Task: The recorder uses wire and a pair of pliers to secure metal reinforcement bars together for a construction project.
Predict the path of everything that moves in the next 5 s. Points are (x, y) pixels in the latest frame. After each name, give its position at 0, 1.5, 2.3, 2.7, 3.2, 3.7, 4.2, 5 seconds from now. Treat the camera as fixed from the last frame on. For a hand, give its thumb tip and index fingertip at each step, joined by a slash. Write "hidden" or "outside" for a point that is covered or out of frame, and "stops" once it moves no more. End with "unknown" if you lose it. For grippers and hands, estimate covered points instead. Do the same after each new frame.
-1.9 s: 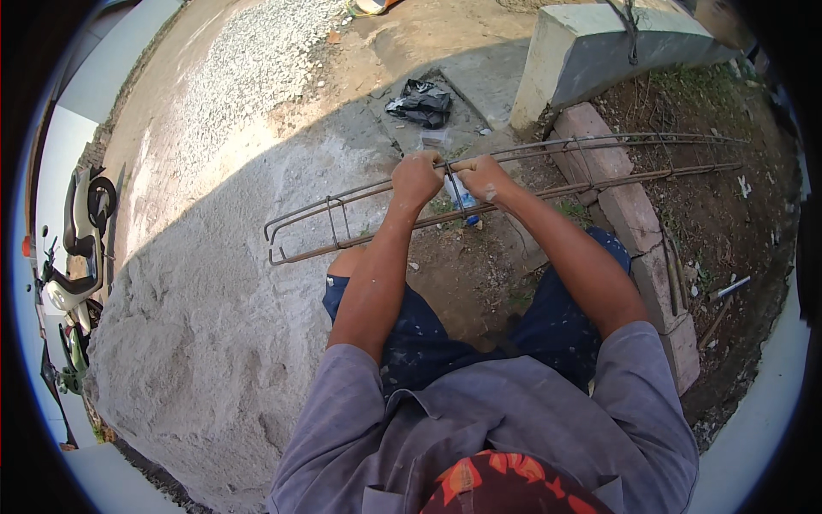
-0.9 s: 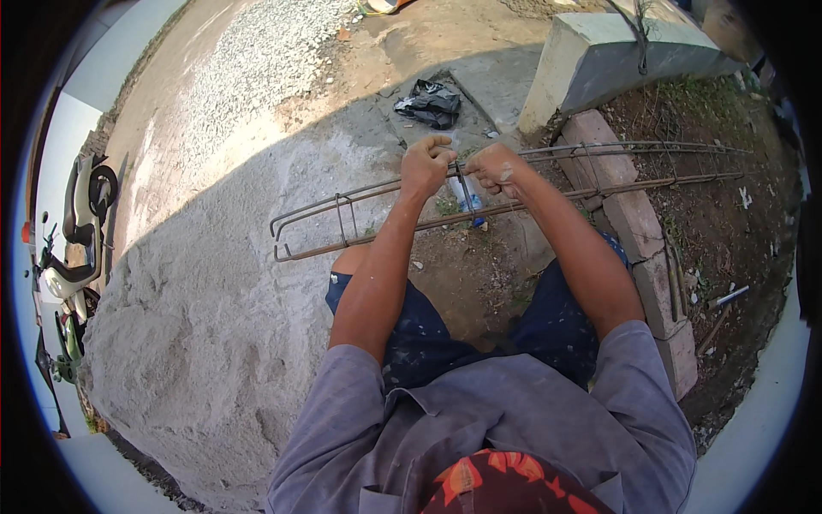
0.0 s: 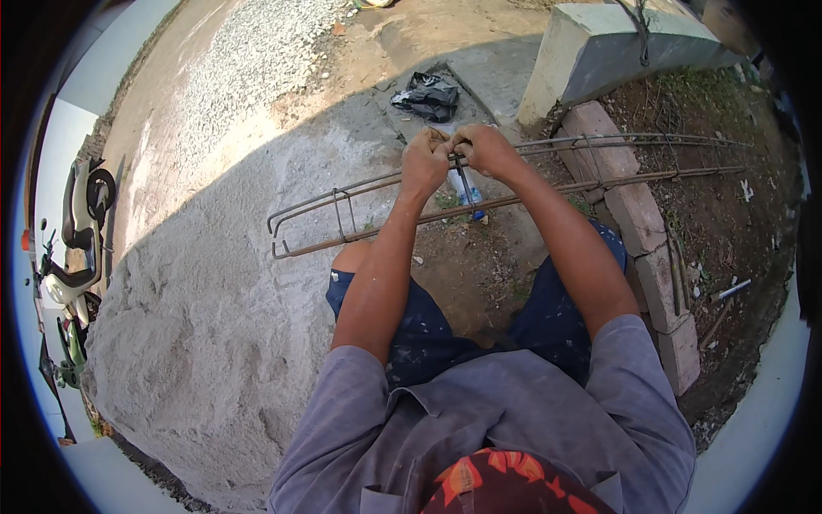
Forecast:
long-handled pliers: (677, 270) (677, 270) (679, 267) (699, 244) (474, 99) (459, 100) (445, 109) (476, 110)
thin tie wire: (452, 149) (458, 159) (458, 158) (467, 155) (474, 153) (470, 149) (469, 152) (471, 142)
left hand: (448, 144)/(444, 142) (460, 159)/(468, 158) (454, 155)/(460, 156) (464, 152)/(469, 154) (469, 151)/(476, 155) (473, 153)/(480, 155) stops
right hand: (459, 146)/(457, 144) (453, 152)/(467, 149) (674, 279)/(686, 261) (704, 244)/(689, 215) (532, 79)/(481, 79) (504, 78)/(465, 98) (475, 85)/(457, 99) (536, 115)/(531, 99)

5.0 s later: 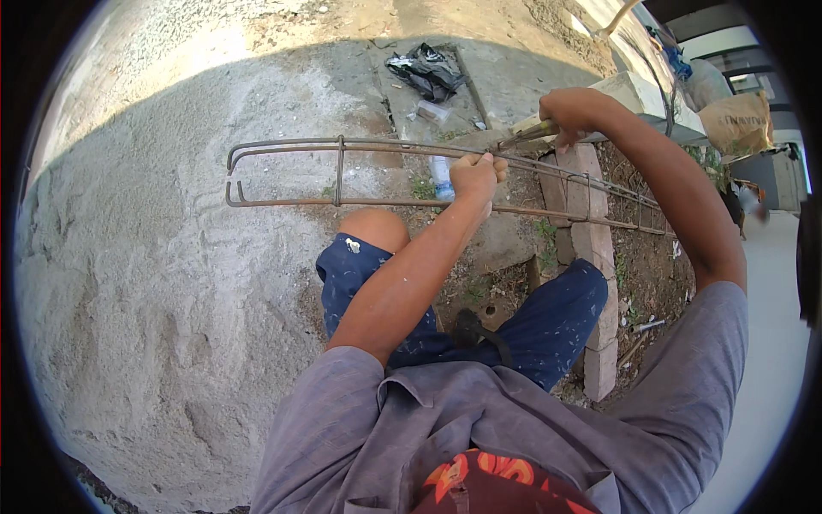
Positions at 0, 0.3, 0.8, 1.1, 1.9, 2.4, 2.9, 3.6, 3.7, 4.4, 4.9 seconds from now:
long steel rebar cage: (507, 182) (504, 197) (499, 189) (503, 193) (502, 192) (500, 193) (504, 194) (500, 193) (502, 195) (498, 195) (488, 190)
long-handled pliers: (529, 132) (516, 145) (522, 136) (534, 140) (518, 119) (522, 135) (530, 137) (535, 145) (533, 145) (542, 159) (532, 147)
thin tie wire: (491, 152) (485, 168) (481, 159) (490, 163) (488, 162) (484, 163) (490, 163) (488, 164) (489, 165) (490, 166) (485, 160)
right hand: (567, 156)/(566, 140) (567, 158)/(545, 136) (554, 134)/(544, 115) (559, 163)/(574, 152) (541, 110)/(517, 89) (570, 135)/(566, 127) (580, 167)/(581, 147) (568, 164)/(578, 160) (572, 165)/(577, 155) (557, 160)/(578, 166) (583, 153)/(550, 132)

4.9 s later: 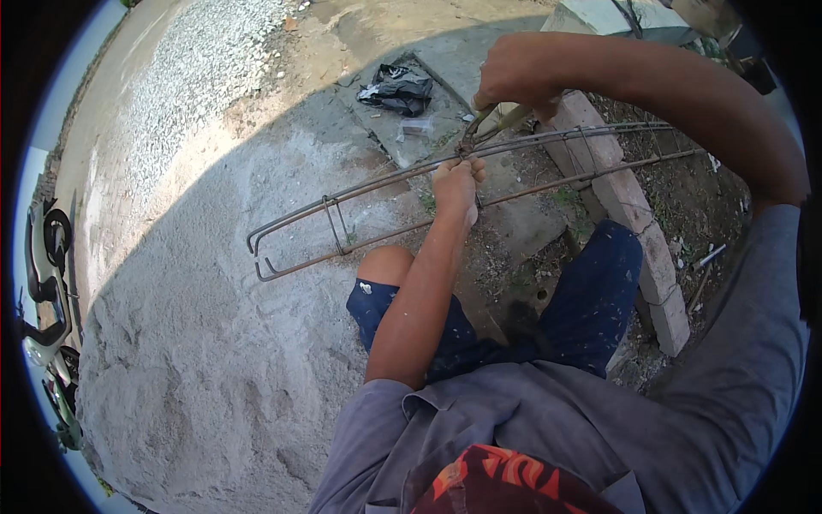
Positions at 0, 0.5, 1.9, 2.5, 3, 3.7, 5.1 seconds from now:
long steel rebar cage: (488, 176) (477, 172) (581, 164) (564, 157) (537, 165) (438, 200) (527, 170)
long-handled pliers: (495, 123) (518, 127) (633, 246) (657, 251) (675, 255) stops
left hand: (468, 162)/(470, 157) (453, 161)/(456, 157) (657, 211)/(649, 211) (568, 135)/(569, 145) (458, 158)/(463, 162) (288, 228)/(287, 233) (451, 114)/(444, 115)
right hand: (549, 106)/(506, 99) (558, 119)/(559, 116) (670, 241)/(661, 236) (669, 159)/(665, 156) (605, 142)/(592, 143) (442, 181)/(434, 188) (498, 150)/(484, 146)

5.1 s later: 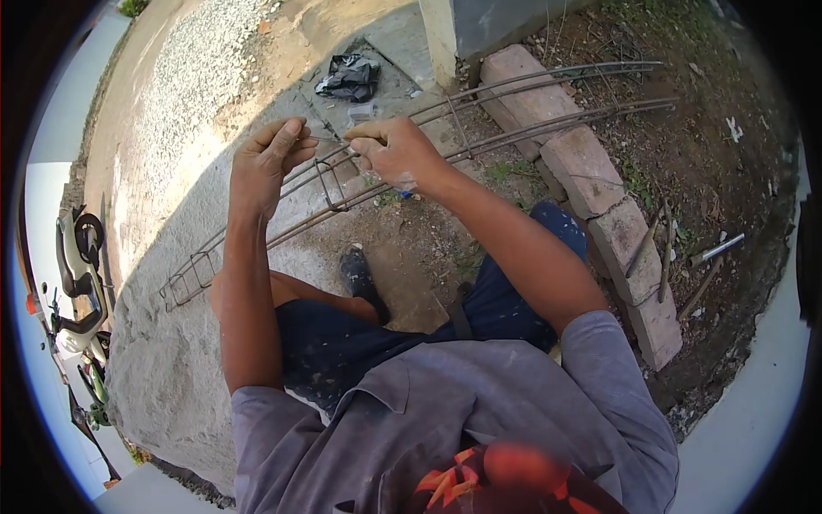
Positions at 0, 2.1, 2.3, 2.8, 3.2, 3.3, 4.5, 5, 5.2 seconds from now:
thin tie wire: (327, 139) (470, 158) (469, 156) (462, 152) (465, 152) (466, 154) (478, 156) (474, 150) (480, 145)
left hand: (294, 121)/(303, 118) (457, 162)/(458, 167) (459, 170)/(459, 167) (447, 139)/(440, 128) (464, 157)/(466, 164) (467, 162)/(465, 167) (498, 165)/(491, 160) (458, 142)/(471, 143) (463, 120)/(474, 123)
right hand: (358, 139)/(354, 135) (470, 149)/(472, 155) (473, 153)/(474, 158) (473, 154)/(474, 153) (473, 153)/(473, 153) (475, 154)/(475, 154) (477, 145)/(499, 152) (482, 148)/(489, 150) (483, 155)/(491, 154)

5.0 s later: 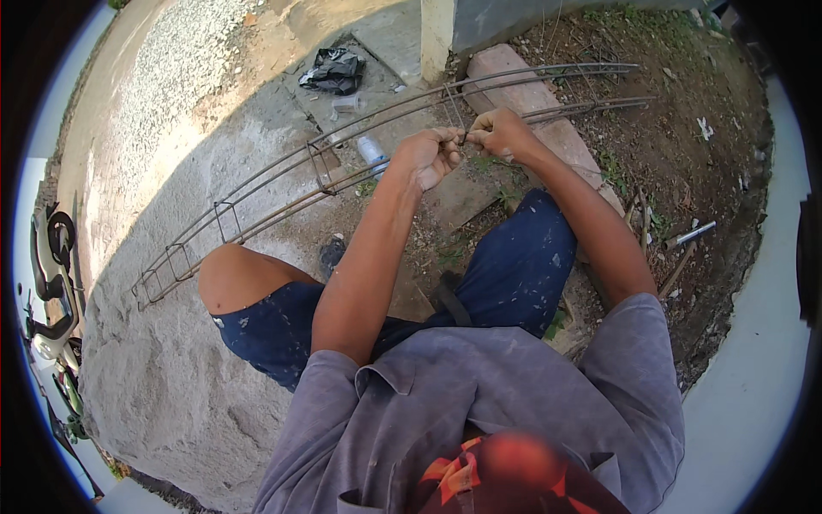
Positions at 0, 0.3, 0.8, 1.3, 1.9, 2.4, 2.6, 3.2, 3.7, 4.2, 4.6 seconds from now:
long steel rebar cage: (385, 140) (385, 140) (385, 140) (385, 140) (362, 155) (382, 135) (393, 139) stops
long-handled pliers: (640, 218) (640, 218) (640, 218) (640, 218) (640, 218) (640, 218) (640, 218) (639, 222) (661, 237) (532, 149) (512, 149)
thin tie wire: (464, 137) (470, 132) (457, 122) (470, 123) (457, 128) (462, 132) stops
left hand: (447, 131)/(459, 133) (453, 110)/(464, 113) (441, 92)/(436, 98) (460, 119)/(455, 134) (464, 121)/(461, 140) (461, 112)/(453, 132) (465, 117)/(459, 135) (467, 120)/(455, 139) (470, 122)/(458, 140) stops
right hand: (468, 138)/(475, 141) (470, 145)/(477, 144) (464, 131)/(470, 149) (476, 135)/(484, 128) (473, 142)/(475, 138) (478, 145)/(484, 145) (469, 138)/(473, 154) (623, 227)/(647, 228) (661, 240)/(658, 223) (568, 184)/(539, 135) (551, 179)/(517, 139)

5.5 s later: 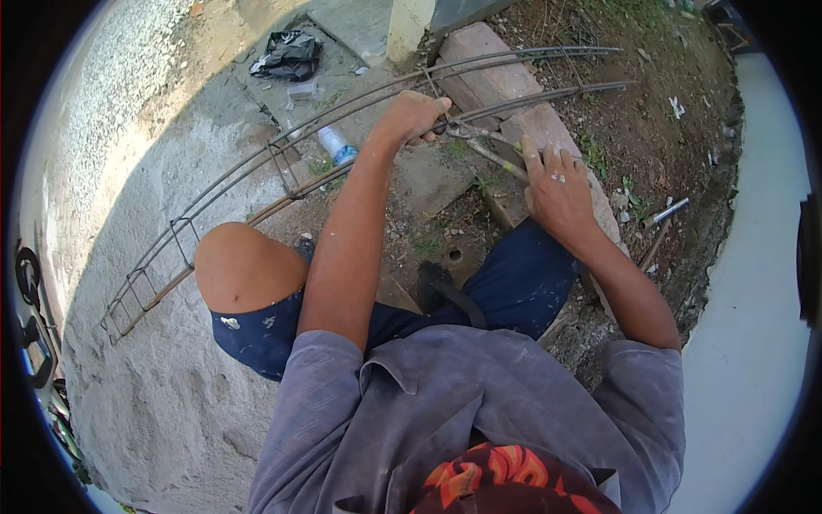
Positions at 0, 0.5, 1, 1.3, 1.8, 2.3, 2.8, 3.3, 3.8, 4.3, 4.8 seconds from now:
long-handled pliers: (503, 152) (503, 161) (500, 167) (503, 164) (511, 151) (502, 168) (500, 178) (508, 165) (500, 180) (522, 191) (609, 222)
right hand: (536, 181)/(530, 140) (518, 195)/(514, 177) (523, 222)/(519, 161) (535, 200)/(532, 155) (558, 171)/(544, 147) (524, 224)/(525, 182) (523, 194)/(507, 194) (533, 215)/(532, 157) (517, 207)/(510, 200) (551, 215)/(538, 216) (602, 174)/(609, 169)

